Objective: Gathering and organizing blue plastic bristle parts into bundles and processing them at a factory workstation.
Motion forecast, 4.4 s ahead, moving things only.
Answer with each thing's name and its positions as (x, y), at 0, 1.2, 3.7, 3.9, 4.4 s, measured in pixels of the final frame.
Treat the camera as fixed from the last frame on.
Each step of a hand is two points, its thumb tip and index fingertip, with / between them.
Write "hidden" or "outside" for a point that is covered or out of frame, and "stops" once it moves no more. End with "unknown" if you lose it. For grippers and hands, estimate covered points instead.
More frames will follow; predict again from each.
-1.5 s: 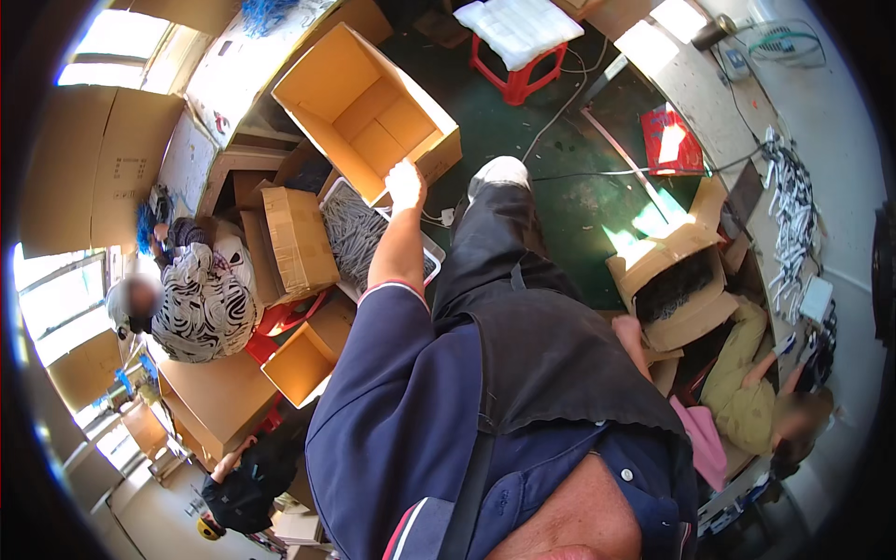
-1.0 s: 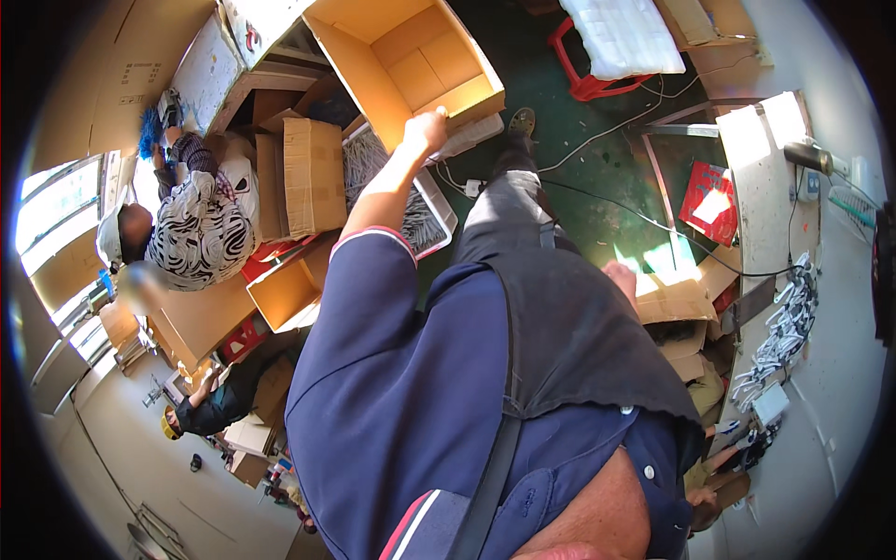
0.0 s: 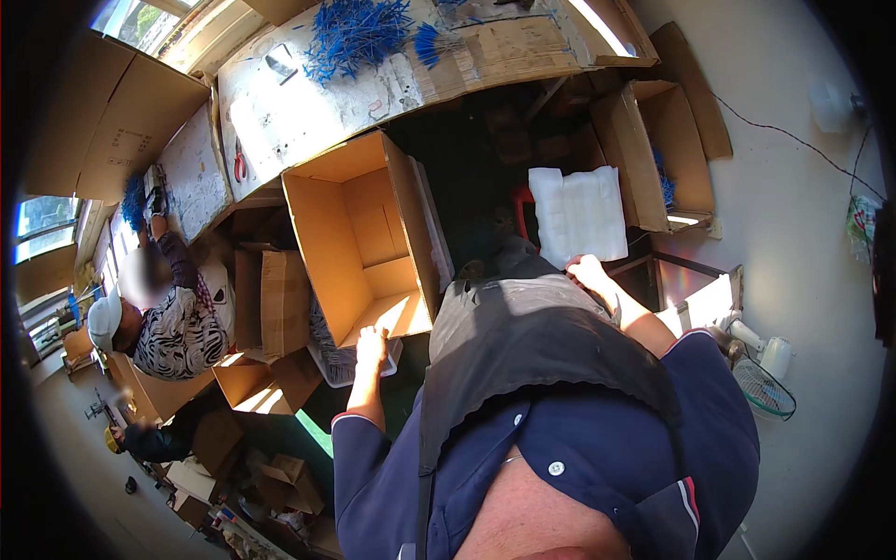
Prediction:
left hand: (386, 336)/(382, 329) (386, 148)/(384, 149) (498, 221)/(499, 226) (459, 215)/(462, 217) (386, 292)/(385, 298)
right hand: (569, 268)/(566, 269) (557, 153)/(554, 156) (550, 70)/(560, 66) (512, 70)/(522, 65) (479, 85)/(489, 77)

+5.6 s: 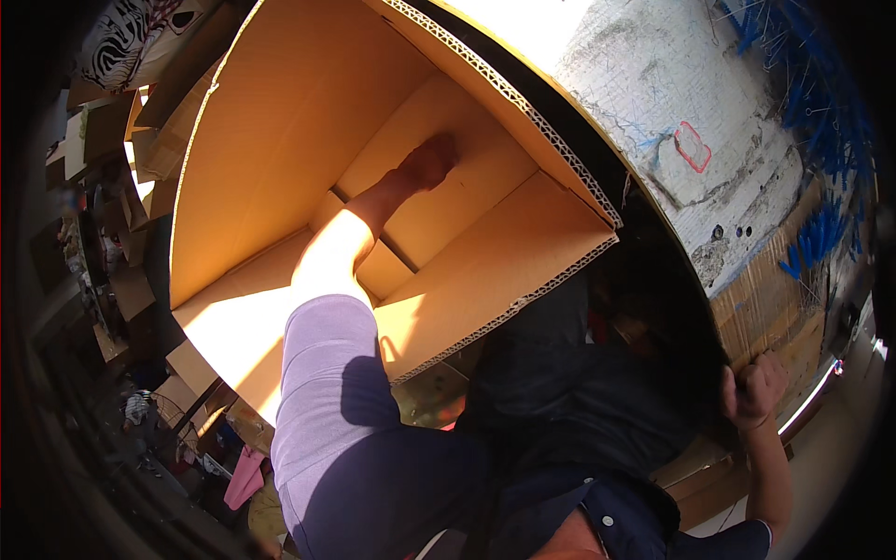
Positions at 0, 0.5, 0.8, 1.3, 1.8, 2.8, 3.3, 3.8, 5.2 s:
bundle of blue bristle parts: (818, 245) (818, 245) (818, 245) (807, 216) (806, 175) (848, 258) (840, 254) (843, 248) (706, 366)
left hand: (459, 160)/(450, 154) (446, 143)/(436, 138) (386, 103)/(389, 96) (605, 358)/(608, 348) (582, 335)/(578, 332) (566, 338)/(565, 336) (579, 332)/(578, 330) (585, 324)/(579, 322) (664, 406)/(658, 381)
right hand: (730, 370)/(747, 385) (724, 354)/(743, 372) (730, 344)/(741, 353) (795, 254)/(837, 229) (810, 195)/(814, 182) (826, 243)/(826, 242) (821, 238)/(821, 239) (833, 229)/(829, 226) (669, 371)/(672, 344)

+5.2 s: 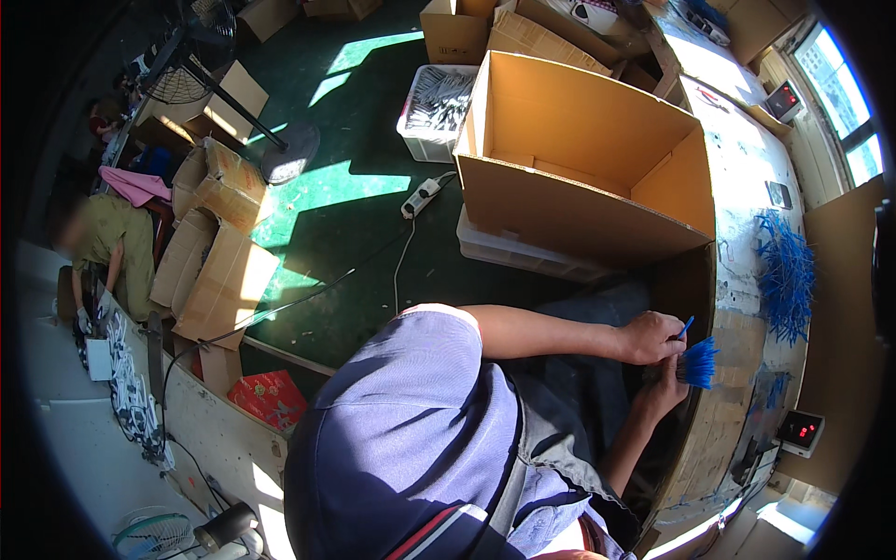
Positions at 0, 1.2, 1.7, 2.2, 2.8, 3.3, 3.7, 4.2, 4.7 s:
large open cardboard box: (581, 161) (581, 161) (587, 165) (573, 171) (581, 161) (565, 164) (533, 172) (538, 172) (544, 178)
bundle of blue bristle parts: (693, 365) (674, 387) (681, 409) (666, 403) (687, 435) (720, 474) (710, 477) (714, 471) (714, 478)
translucent plastic bin: (525, 255) (525, 255) (525, 255) (525, 255) (525, 255) (525, 255) (539, 259) (544, 253) (533, 255)
left hand: (683, 349)/(677, 343) (661, 377)/(657, 374) (636, 238)/(645, 225) (570, 183)/(565, 170) (596, 204)/(604, 191) (596, 285)/(592, 282) (574, 282)/(577, 270) (559, 267)/(566, 252) (502, 334)/(504, 329)
right hand: (677, 351)/(682, 341) (651, 376)/(657, 369) (668, 399)/(669, 397) (651, 391)/(651, 389) (677, 421)/(680, 417) (719, 458)/(720, 456) stops

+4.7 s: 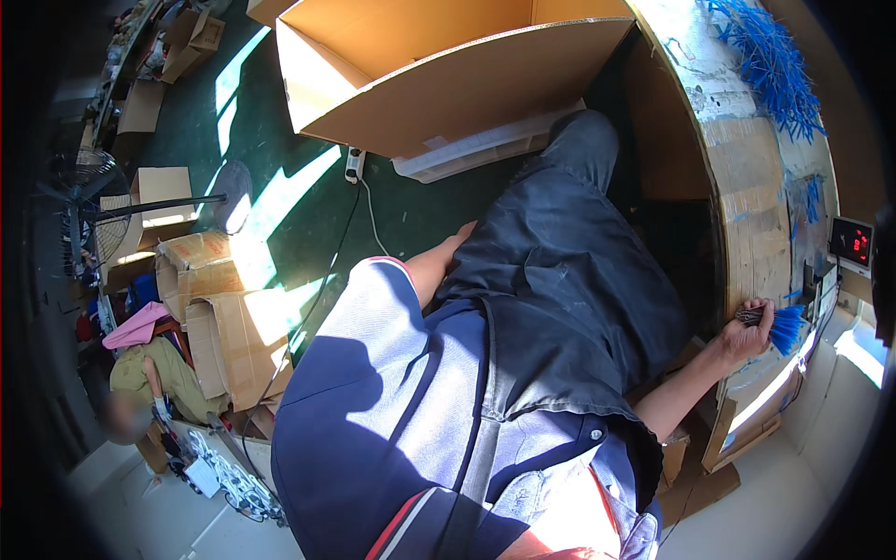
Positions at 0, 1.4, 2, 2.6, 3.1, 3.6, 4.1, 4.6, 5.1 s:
large open cardboard box: (448, 70) (476, 49) (625, 15) stops
bundle of blue bristle parts: (777, 326) (786, 327) (770, 342) (785, 334) (787, 336) (796, 329) stops
translucent plastic bin: (483, 148) (497, 145) hidden hidden (631, 175) (631, 175) (631, 175) (631, 175) hidden
small bunch of blue-tipped wire parts: hidden hidden hidden (797, 234) (783, 228) (810, 207) (806, 213) hidden hidden
left hand: (495, 241)/(495, 234) (415, 154)/(411, 149) (486, 152)/(488, 146) (795, 223)/(805, 229) (783, 219)/(789, 222) (811, 215)/(815, 216) (808, 221)/(812, 221) (805, 270)/(818, 262) (796, 272)/(799, 270)
right hand: (771, 304)/(770, 301) (774, 306)/(775, 307) (763, 320)/(762, 324) (780, 314)/(779, 316) (783, 316)/(782, 318) (790, 309)/(787, 312) (792, 308)/(788, 310) (795, 306)/(791, 309) (795, 315)/(795, 316)

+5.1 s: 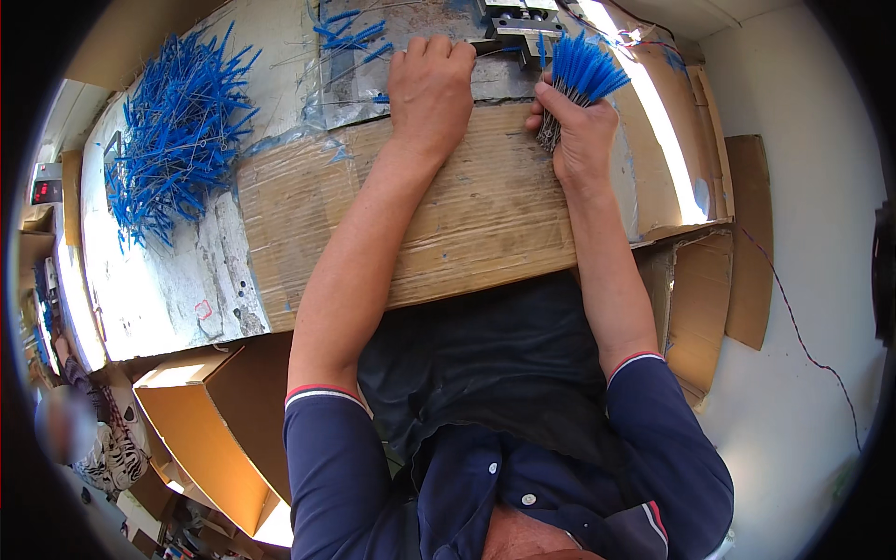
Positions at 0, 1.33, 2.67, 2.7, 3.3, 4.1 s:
bundle of blue bristle parts: (577, 81) (567, 69) (541, 87) (540, 87) (560, 88) (568, 62)
small bunch of blue-tipped wire parts: hidden (498, 44) (515, 15) (518, 14) (511, 13) hidden
left hand: (471, 63)/(467, 57) (462, 64)/(455, 60) (486, 51)/(486, 49) (487, 51)/(489, 49) (476, 49)/(475, 44) (467, 47)/(459, 36)
right hand: (543, 84)/(546, 77) (533, 70)/(535, 76) (513, 102)/(518, 96) (509, 105)/(514, 98) (526, 101)/(531, 97) (537, 74)/(537, 80)

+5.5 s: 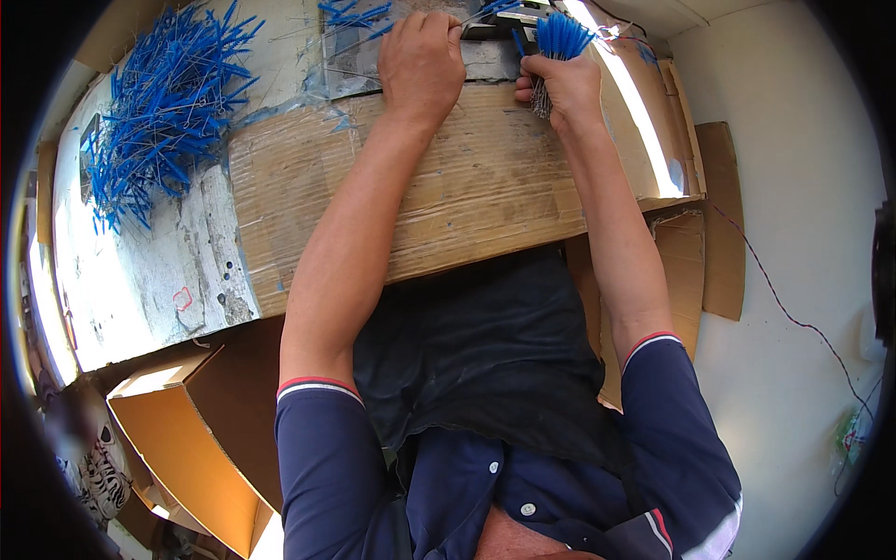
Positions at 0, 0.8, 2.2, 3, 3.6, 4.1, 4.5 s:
small bunch of blue-tipped wire parts: (490, 11) (499, 24) hidden (503, 29) hidden hidden hidden
left hand: (464, 27)/(456, 24) (465, 31)/(456, 30) (453, 15)/(449, 11) (467, 37)/(459, 34) (446, 25)/(446, 27) (449, 22)/(447, 23) (450, 30)/(451, 30)
right hand: (523, 58)/(524, 64) (527, 51)/(528, 55) (519, 51)/(522, 56) (538, 60)/(534, 60) (518, 58)/(523, 65) (517, 53)/(540, 22) (523, 48)/(536, 32)

